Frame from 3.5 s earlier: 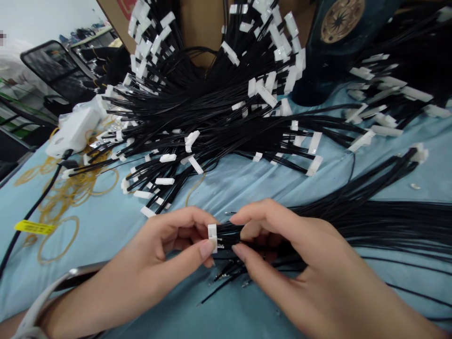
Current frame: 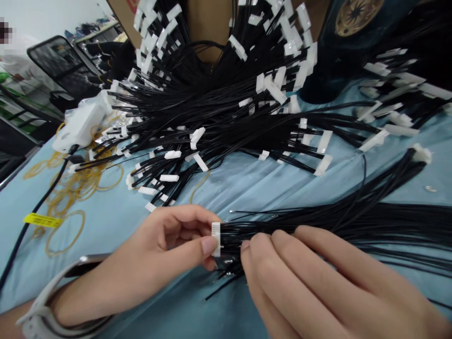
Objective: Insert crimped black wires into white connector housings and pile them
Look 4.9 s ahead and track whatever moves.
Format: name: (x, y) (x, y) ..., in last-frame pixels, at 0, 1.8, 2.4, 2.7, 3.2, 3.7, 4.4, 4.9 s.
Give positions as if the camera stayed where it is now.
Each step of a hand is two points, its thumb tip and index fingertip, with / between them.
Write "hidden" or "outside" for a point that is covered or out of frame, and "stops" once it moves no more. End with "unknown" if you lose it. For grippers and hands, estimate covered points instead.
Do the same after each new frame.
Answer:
white connector housing with black wires: (216, 239) (217, 236) (217, 236) (211, 223) (207, 213) (208, 216) stops
small bunch of crimped black wires: hidden hidden hidden hidden (278, 251) (263, 234) (257, 237) (253, 238)
left hand: (226, 247)/(226, 235) (225, 241)/(225, 234) (227, 246)/(227, 232) (223, 231)/(223, 218) (222, 223)/(217, 210) (219, 225)/(216, 214) (222, 234)/(216, 212) (218, 220)/(217, 216)

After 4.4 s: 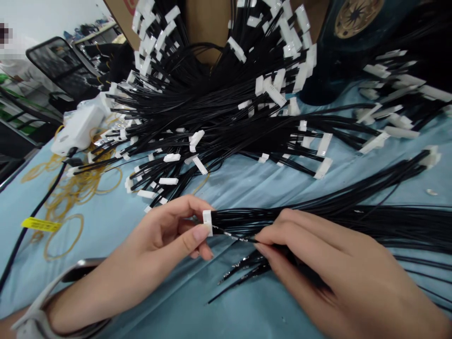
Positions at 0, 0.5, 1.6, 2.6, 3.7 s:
left hand: (222, 240)/(216, 216) (217, 225)/(217, 221) (217, 228)/(218, 219) (217, 227)/(219, 219) (220, 237)/(220, 224)
right hand: (278, 235)/(255, 250) (276, 262)/(264, 265) (292, 256)/(262, 249) (272, 262)/(263, 268) (282, 268)/(267, 250)

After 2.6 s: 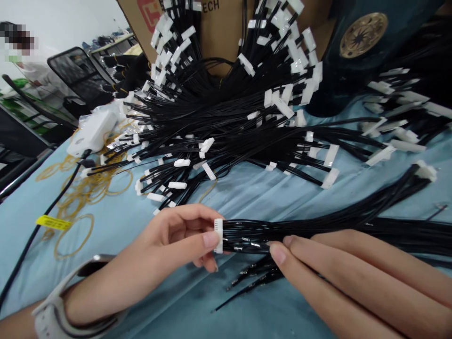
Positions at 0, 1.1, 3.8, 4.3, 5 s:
white connector housing with black wires: (219, 235) (219, 235) (220, 245) (222, 247) (221, 236)
small bunch of crimped black wires: (268, 247) (269, 242) (260, 251) (261, 250) (254, 238)
left hand: (227, 231)/(229, 224) (230, 242)/(230, 229) (236, 253)/(231, 238) (233, 247)/(230, 240) (234, 246)/(231, 232)
right hand: (284, 268)/(273, 274) (294, 275)/(277, 256) (278, 281)/(256, 285) (274, 299)/(250, 275) (286, 283)/(256, 245)

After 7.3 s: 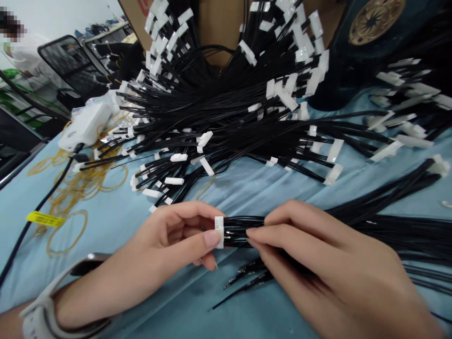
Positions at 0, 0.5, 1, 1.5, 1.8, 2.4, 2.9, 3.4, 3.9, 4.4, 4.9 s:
small bunch of crimped black wires: (247, 237) (243, 239) (241, 242) (249, 247) (255, 239) (266, 239) (272, 229) (256, 231) (255, 232) hidden hidden
left hand: (230, 245)/(229, 230) (230, 244)/(230, 231) (230, 239)/(230, 231) (230, 239)/(229, 230) (229, 234)/(229, 227) (232, 238)/(233, 236) (230, 237)/(231, 235) (229, 241)/(232, 234) (227, 241)/(230, 234) (239, 255)/(234, 236) (233, 236)/(229, 229)
right hand: (277, 231)/(245, 242) (264, 235)/(239, 250) (258, 240)/(242, 270) (269, 241)/(264, 275) (270, 235)/(249, 248) (277, 236)/(250, 237) (275, 227)/(271, 216) (276, 253)/(252, 261) (281, 251)/(257, 265) (270, 240)/(254, 279) (261, 271)/(258, 281)

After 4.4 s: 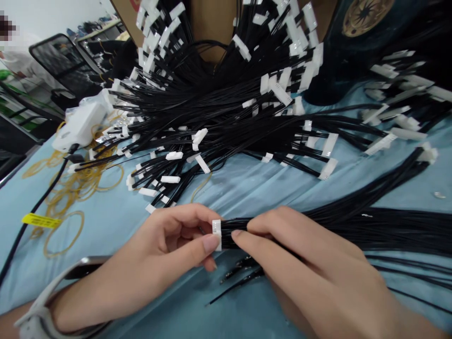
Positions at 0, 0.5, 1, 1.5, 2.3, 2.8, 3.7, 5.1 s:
white connector housing with black wires: (217, 234) (212, 229) (216, 232) (219, 236) (221, 239) (219, 235) (220, 234) (208, 230)
left hand: (234, 251)/(229, 232) (228, 232)/(224, 226) (230, 236)/(226, 227) (233, 241)/(228, 235) (229, 241)/(235, 244) (227, 238)/(229, 234) (226, 239)/(229, 234) (223, 241)/(217, 233)
right hand: (263, 235)/(249, 274) (256, 265)/(253, 276) (285, 246)/(268, 282) (270, 230)/(252, 267) (249, 235)/(235, 255) (243, 280)/(234, 299) (231, 267)/(233, 255) (215, 302)/(212, 262)

